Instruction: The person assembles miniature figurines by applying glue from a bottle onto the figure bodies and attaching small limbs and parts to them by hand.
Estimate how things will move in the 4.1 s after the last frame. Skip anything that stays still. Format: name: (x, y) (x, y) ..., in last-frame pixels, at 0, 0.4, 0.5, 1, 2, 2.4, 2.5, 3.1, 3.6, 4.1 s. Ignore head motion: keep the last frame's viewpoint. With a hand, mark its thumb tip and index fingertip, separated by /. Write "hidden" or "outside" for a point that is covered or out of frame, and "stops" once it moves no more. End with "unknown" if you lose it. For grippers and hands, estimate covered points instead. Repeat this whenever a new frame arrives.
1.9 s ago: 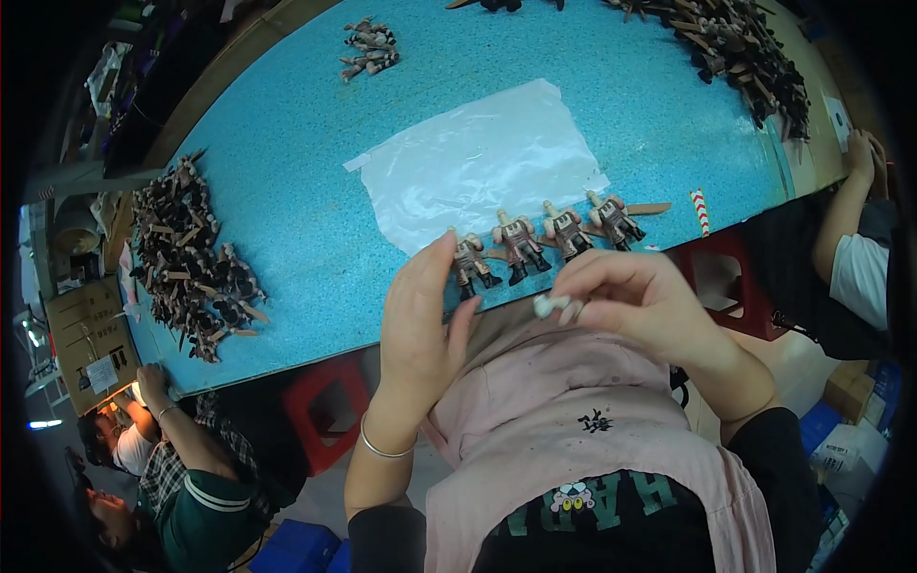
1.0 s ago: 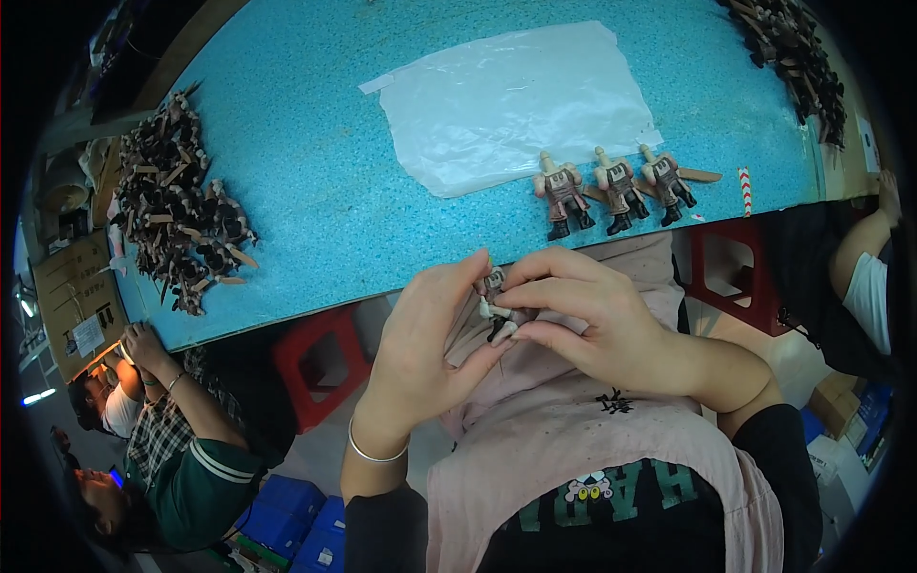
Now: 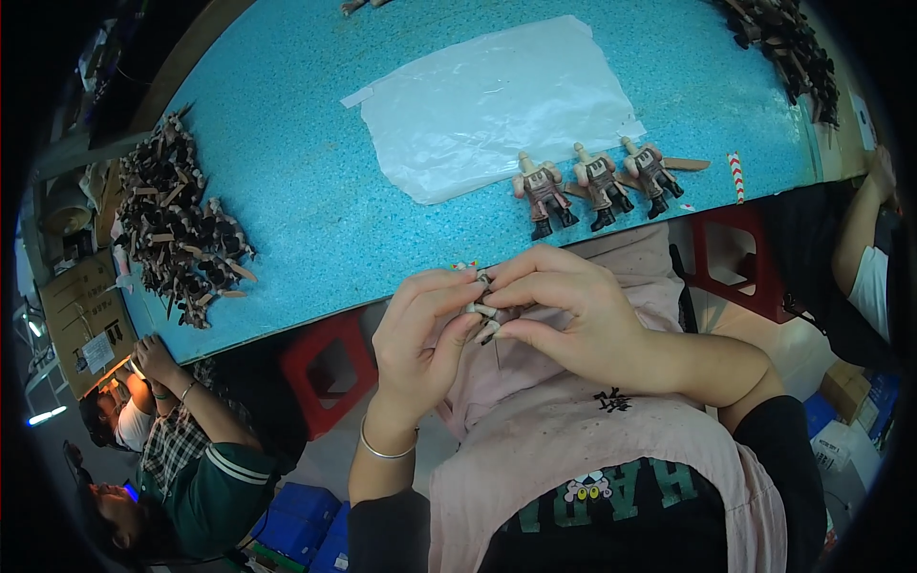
miniature figurine with sword: (484, 298) (467, 331) (476, 339) (509, 382) (504, 366) (495, 346) (477, 330) (438, 317) (436, 314) (452, 318)
small figurine arm part: (487, 317) (465, 354) (470, 362) (506, 397) (513, 374) (503, 358) (486, 344) (450, 326) (448, 322) (462, 326)
small figurine arm part: hidden hidden hidden hidden hidden hidden hidden hidden outside (513, 62)
left hand: (479, 314)/(476, 291) (456, 362)/(431, 334) (460, 371)/(437, 343) (500, 402)/(493, 364) (530, 408)/(513, 346) (519, 387)/(501, 336) (501, 374)/(484, 327) (461, 350)/(442, 311) (459, 347)/(439, 308) (471, 350)/(454, 311)
right hand: (509, 332)/(497, 302) (521, 338)/(507, 333) (520, 344)/(512, 361) (524, 388)/(539, 384) (526, 376)/(490, 341) (529, 352)/(492, 308) (536, 295)/(497, 256) (382, 5)/outside outside (516, 70)/(506, 61)

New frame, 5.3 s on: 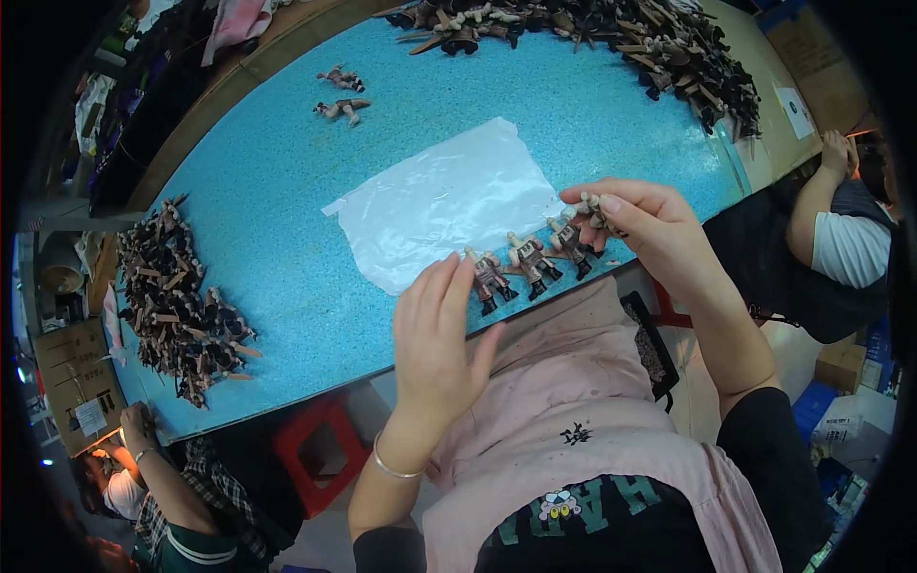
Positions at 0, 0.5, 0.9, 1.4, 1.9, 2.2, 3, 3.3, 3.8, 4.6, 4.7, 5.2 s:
miniature figurine with sword: (487, 278) (433, 332) (448, 354) (448, 356) (451, 356) (429, 374) (481, 423) (482, 419) (471, 407) (466, 392) (463, 390) (421, 376)
small figurine arm part: (595, 212) (515, 304) (452, 370) (453, 369) (456, 369) (428, 393) (485, 438) (486, 432) (481, 414) (474, 400) (473, 396) (438, 381)
left hand: (481, 325)/(463, 265) (445, 361)/(404, 310) (467, 382)/(420, 323) (457, 383)/(427, 331) (445, 367)/(434, 347) (416, 392)/(395, 373) (481, 432)/(475, 413) (484, 427)/(473, 403) (484, 444)/(470, 389) (493, 415)/(474, 376) (487, 415)/(469, 375) (450, 404)/(429, 372)
right hand: (604, 198)/(567, 198) (538, 314)/(513, 297) (478, 379)/(456, 358) (477, 376)/(462, 356) (479, 376)/(459, 354) (495, 364)/(482, 325) (497, 423)/(512, 417) (493, 421)/(511, 411) (495, 422)/(468, 379) (489, 397)/(459, 371) (486, 394)/(453, 367) (370, 85)/(346, 86)

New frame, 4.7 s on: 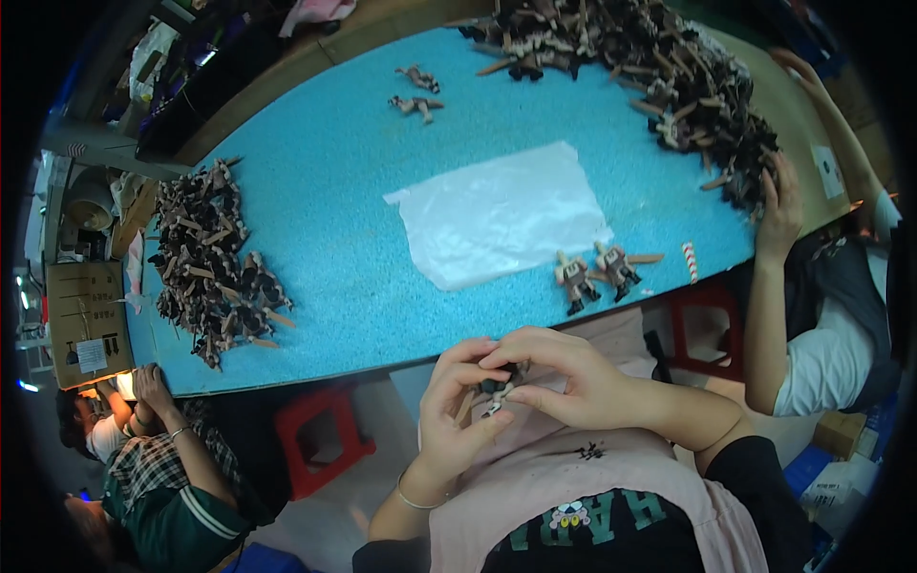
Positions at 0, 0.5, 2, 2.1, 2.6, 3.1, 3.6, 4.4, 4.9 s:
miniature figurine with sword: (496, 388) (459, 370) hidden hidden hidden hidden hidden hidden hidden
miniature figurine with sword: (575, 281) (575, 281) (575, 281) (575, 281) (569, 285) (514, 348) (508, 349) (509, 349) (509, 374)
small figurine arm part: (502, 397) (468, 379) hidden hidden hidden hidden hidden hidden hidden
small figurine arm part: (415, 106) (415, 106) (518, 187) (520, 185) (639, 213) (527, 350) (510, 362) (510, 361) (504, 393)
left hand: (512, 417)/(500, 377) (476, 402)/(461, 369) (370, 331)/(355, 297) (405, 336)/(392, 299) (549, 317)/(551, 261) (515, 380)/(485, 311) (519, 381)/(492, 315) (499, 362)/(495, 342) (486, 391)/(476, 371)
right hand: (515, 396)/(488, 365) (444, 88)/(420, 85) (521, 196)/(514, 185) (523, 193)/(515, 182) (641, 203)/(614, 199) (550, 360)/(531, 340) (530, 375)/(513, 351) (530, 372)/(517, 346) (542, 369)/(524, 377)

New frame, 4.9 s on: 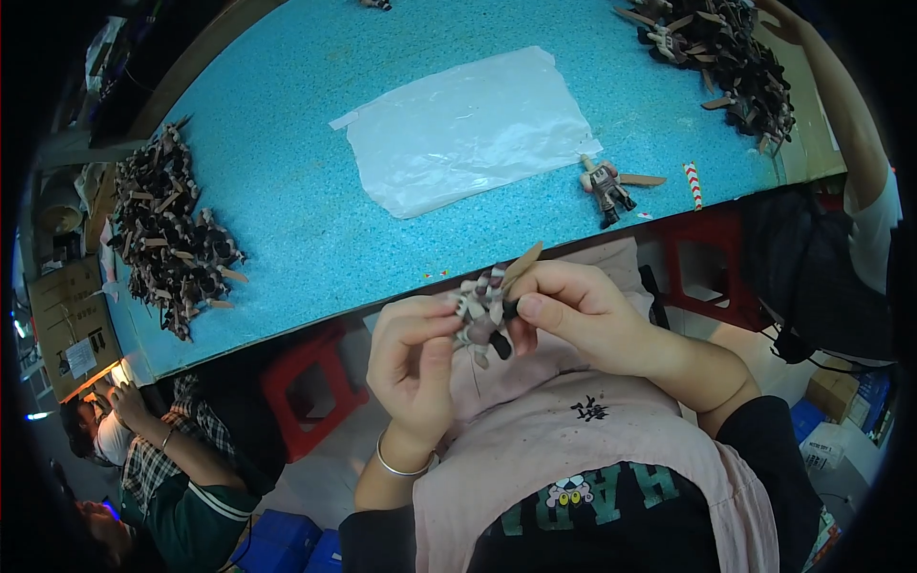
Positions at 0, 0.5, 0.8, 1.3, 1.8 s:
miniature figurine with sword: (481, 315) (508, 347) (495, 325) (498, 327) (491, 319)
small figurine arm part: (477, 338) (507, 361) (508, 336) (503, 341) (496, 334)
left hand: (458, 336)/(446, 312) (505, 358)/(497, 312) (508, 352)/(446, 285) (515, 380)/(505, 317) (519, 369)/(500, 312)
right hand: (523, 308)/(503, 318) (525, 344)/(538, 348) (516, 352)/(516, 325) (516, 348)/(494, 291) (516, 335)/(492, 294)

